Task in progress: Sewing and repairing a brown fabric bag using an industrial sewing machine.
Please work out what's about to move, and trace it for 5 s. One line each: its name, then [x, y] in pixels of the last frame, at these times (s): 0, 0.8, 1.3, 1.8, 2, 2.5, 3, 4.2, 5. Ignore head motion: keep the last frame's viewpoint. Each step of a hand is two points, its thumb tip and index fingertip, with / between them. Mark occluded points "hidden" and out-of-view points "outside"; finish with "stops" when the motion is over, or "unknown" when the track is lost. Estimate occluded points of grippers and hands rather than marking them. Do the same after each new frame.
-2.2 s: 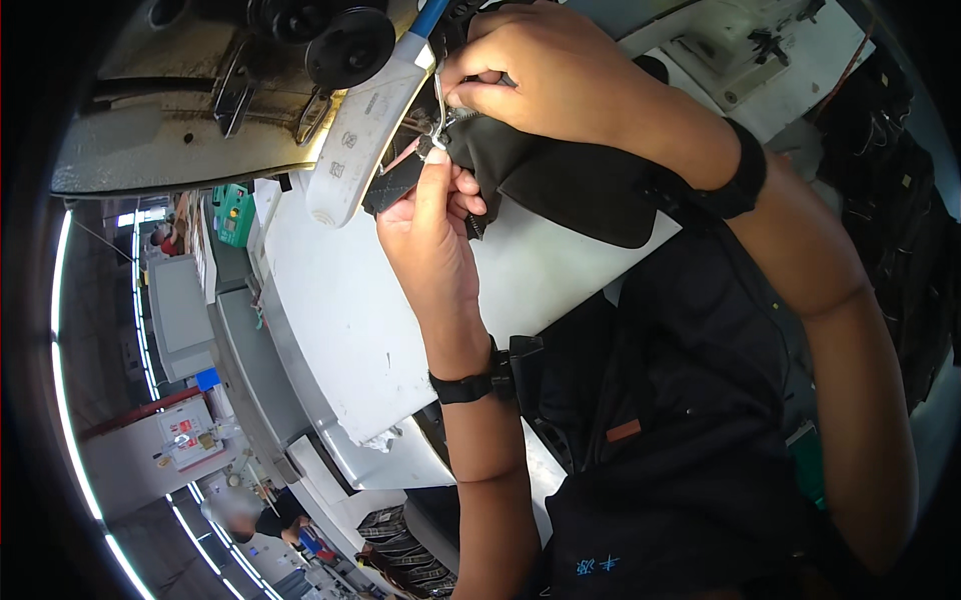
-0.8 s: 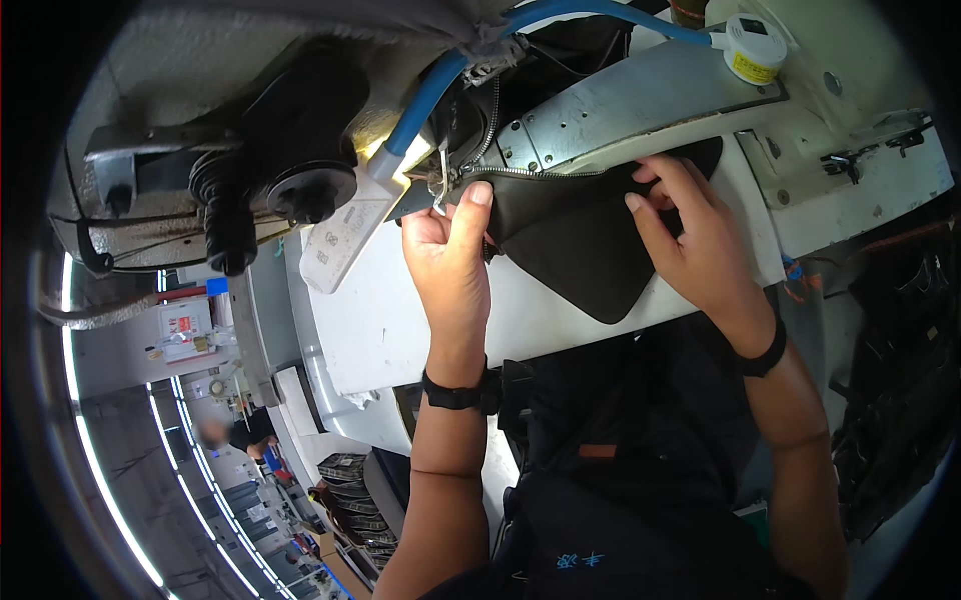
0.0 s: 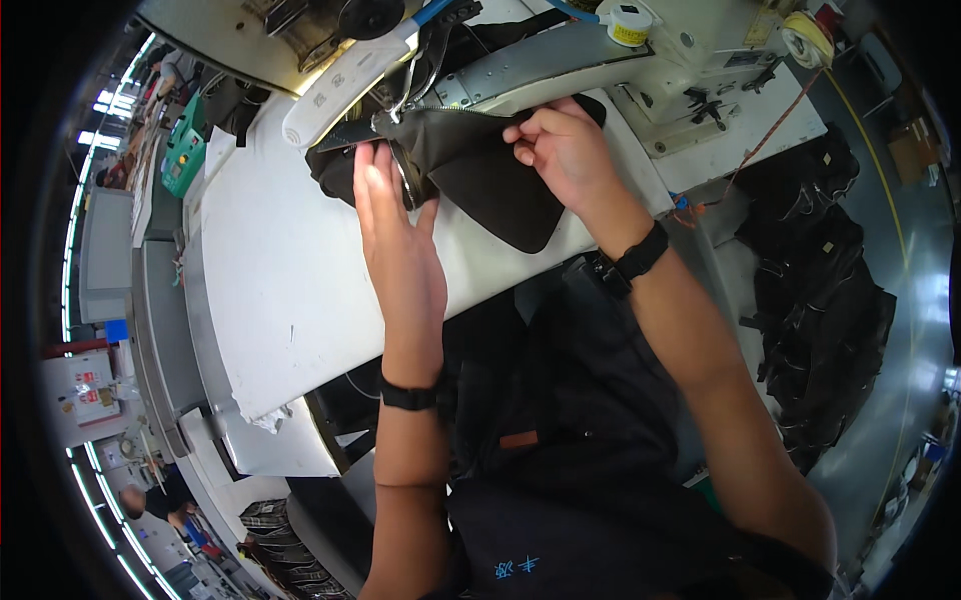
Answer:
brown fabric bag with zipper: [475, 162] [471, 193] [476, 191] [484, 196] [519, 186] [488, 206] [486, 203] stops
left hand: [375, 170]/[378, 147] [358, 94]/[412, 72] [367, 78]/[410, 61] [403, 155]/[368, 132] [493, 154]/[386, 129] [436, 174]/[403, 146] [381, 131]/[397, 121] [391, 124]/[401, 127] [399, 133]/[399, 130]
right hand: [526, 122]/[514, 91] [481, 77]/[474, 28] [514, 108]/[479, 94] [474, 123]/[444, 105] [468, 120]/[448, 107] [453, 141]/[445, 126] [461, 143]/[429, 119] [457, 140]/[432, 118] [449, 138]/[436, 123]

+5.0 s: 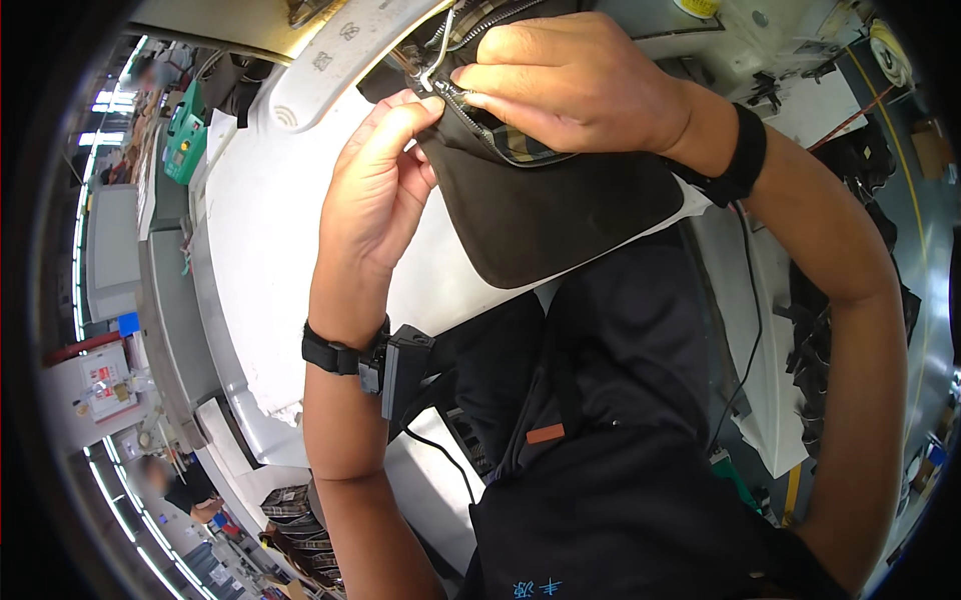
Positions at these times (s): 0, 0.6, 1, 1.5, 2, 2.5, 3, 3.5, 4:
left hand: [429, 101]/[428, 98] [431, 95]/[423, 101] [438, 101]/[425, 110] [441, 107]/[430, 100] [447, 107]/[429, 106] [441, 108]/[422, 101] [447, 113]/[428, 101] stops
right hand: [495, 108]/[480, 88] [493, 107]/[485, 90] [497, 106]/[475, 85] [496, 100]/[477, 85] [492, 99]/[475, 85] [492, 91]/[490, 81] [486, 89]/[487, 71] [486, 93]/[485, 77] [475, 80]/[496, 68]

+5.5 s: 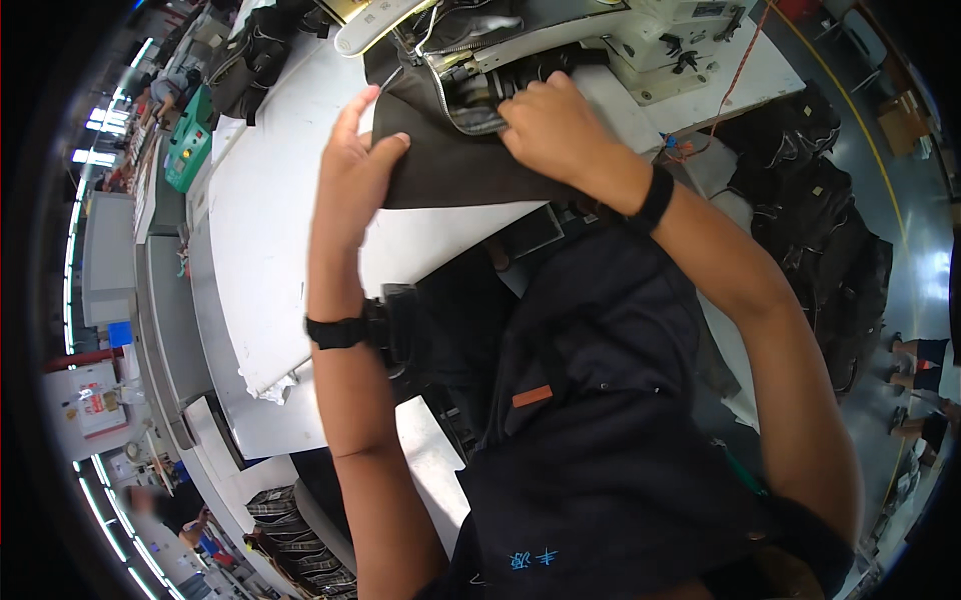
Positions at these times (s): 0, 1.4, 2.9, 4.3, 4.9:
brown fabric bag with zipper: [463, 142] [393, 174] [461, 161] [476, 171] [470, 184]
left hand: [403, 138]/[390, 102] [380, 112]/[376, 80] [432, 215]/[436, 158] [438, 169]/[450, 139] [453, 153]/[459, 139]
right hand: [504, 130]/[516, 128] [430, 49]/[446, 49] [473, 175]/[473, 178] [474, 194]/[484, 194] [481, 194]/[485, 196]

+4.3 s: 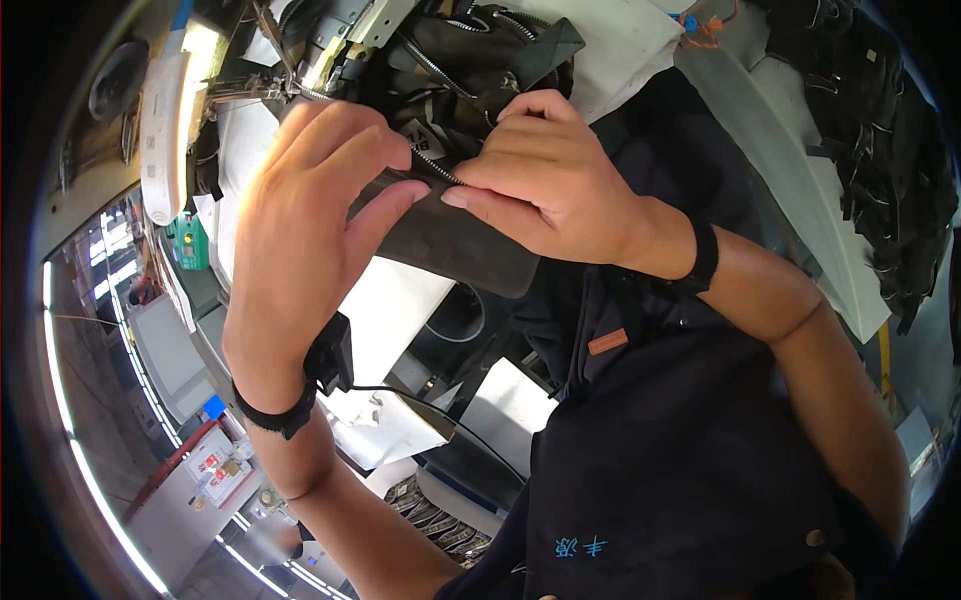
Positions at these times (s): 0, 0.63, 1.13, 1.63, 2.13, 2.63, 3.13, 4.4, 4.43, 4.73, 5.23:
brown fabric bag with zipper: [443, 172] [445, 192] [450, 186] [451, 186] [456, 189] [427, 222] [450, 196] [408, 187] [410, 187] [413, 187] [435, 205]
left hand: [395, 194]/[386, 156] [402, 167]/[399, 147] [396, 163]/[392, 148] [399, 165]/[396, 150] [411, 155]/[405, 132] [399, 173]/[401, 147] [385, 173]/[379, 133] [315, 128]/[285, 109] [316, 129]/[286, 108] [319, 131]/[283, 111] [367, 168]/[342, 129]
right hand: [456, 201]/[469, 193] [464, 197]/[473, 191] [472, 186]/[478, 185] [473, 183]/[486, 183] [479, 178]/[487, 176] [448, 184]/[458, 162] [443, 179]/[481, 162] [432, 190]/[462, 189] [434, 189]/[461, 184] [438, 179]/[474, 181] [441, 192]/[467, 179]

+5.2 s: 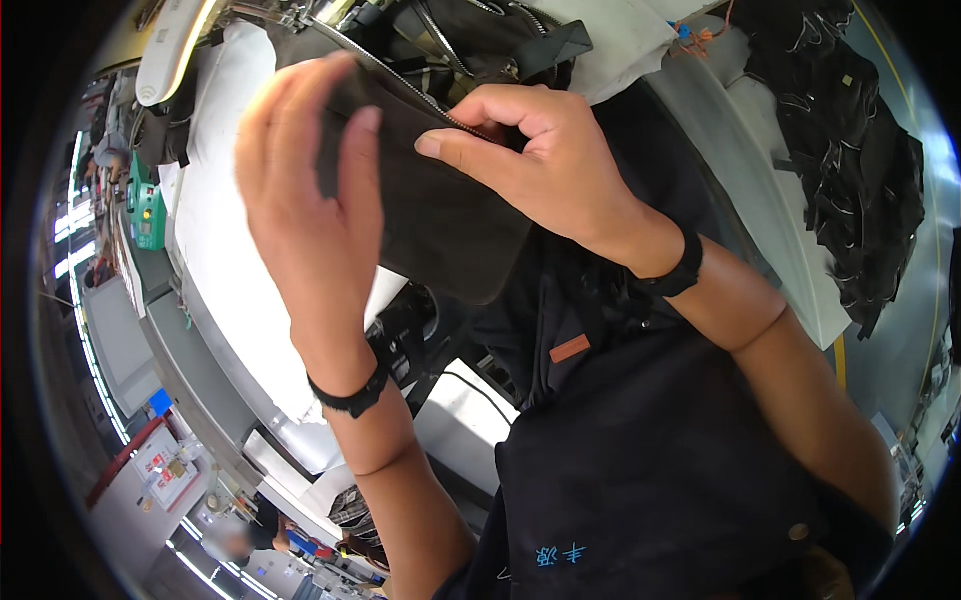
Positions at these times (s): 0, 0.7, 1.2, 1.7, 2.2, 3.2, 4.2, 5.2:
brown fabric bag with zipper: [423, 165] [439, 160] [443, 163] [432, 174] [430, 173] [433, 174] [384, 153] [378, 140]
left hand: [363, 114]/[348, 66] [398, 121]/[404, 96] [419, 109]/[414, 89] [418, 105]/[410, 99] [416, 105]/[411, 96] [407, 99]/[397, 96] [293, 73]/[275, 74] [296, 65]/[303, 74]
right hand: [434, 150]/[459, 143] [471, 126]/[468, 145] [486, 116]/[498, 138] [464, 127]/[471, 139] [438, 141]/[457, 130] [437, 128]/[462, 133] [418, 137]/[450, 173] [414, 122]/[432, 159]

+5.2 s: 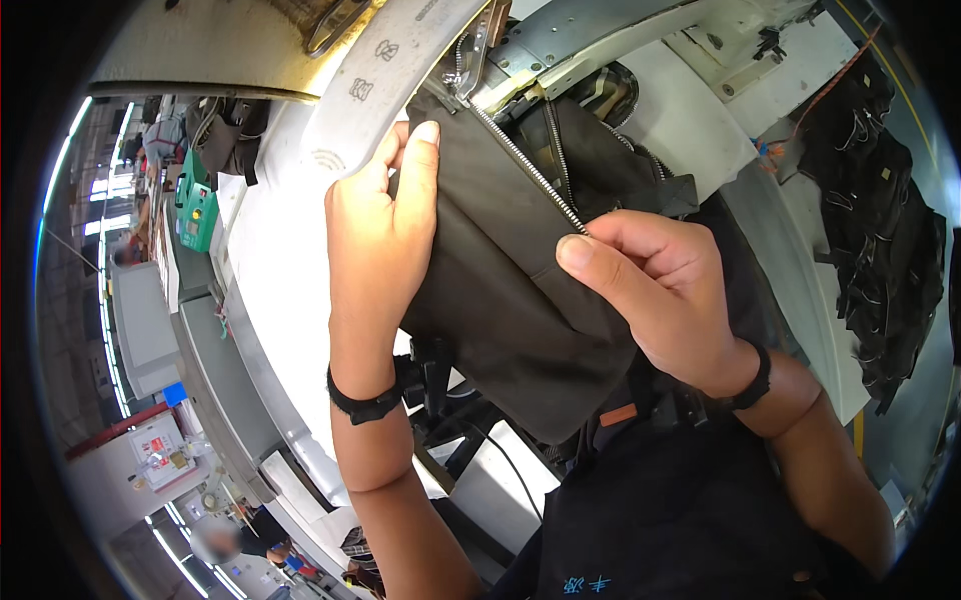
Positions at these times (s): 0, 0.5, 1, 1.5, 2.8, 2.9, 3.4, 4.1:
brown fabric bag with zipper: [518, 243] [493, 221] [462, 213] [460, 208] [411, 190] [385, 183] [441, 195] [470, 200]
left hand: [429, 136]/[426, 143] [398, 103]/[397, 107] [368, 93]/[349, 72] [369, 88]/[353, 63] [390, 254]/[428, 237] [325, 257]/[362, 260] [405, 283]/[442, 296] [555, 277]/[538, 239]
right hand: [571, 246]/[573, 276] [528, 183]/[539, 228] [479, 143]/[497, 177] [498, 161]/[532, 203] [501, 181]/[529, 174] [487, 179]/[525, 169] [518, 230]/[546, 218] [552, 252]/[558, 226]

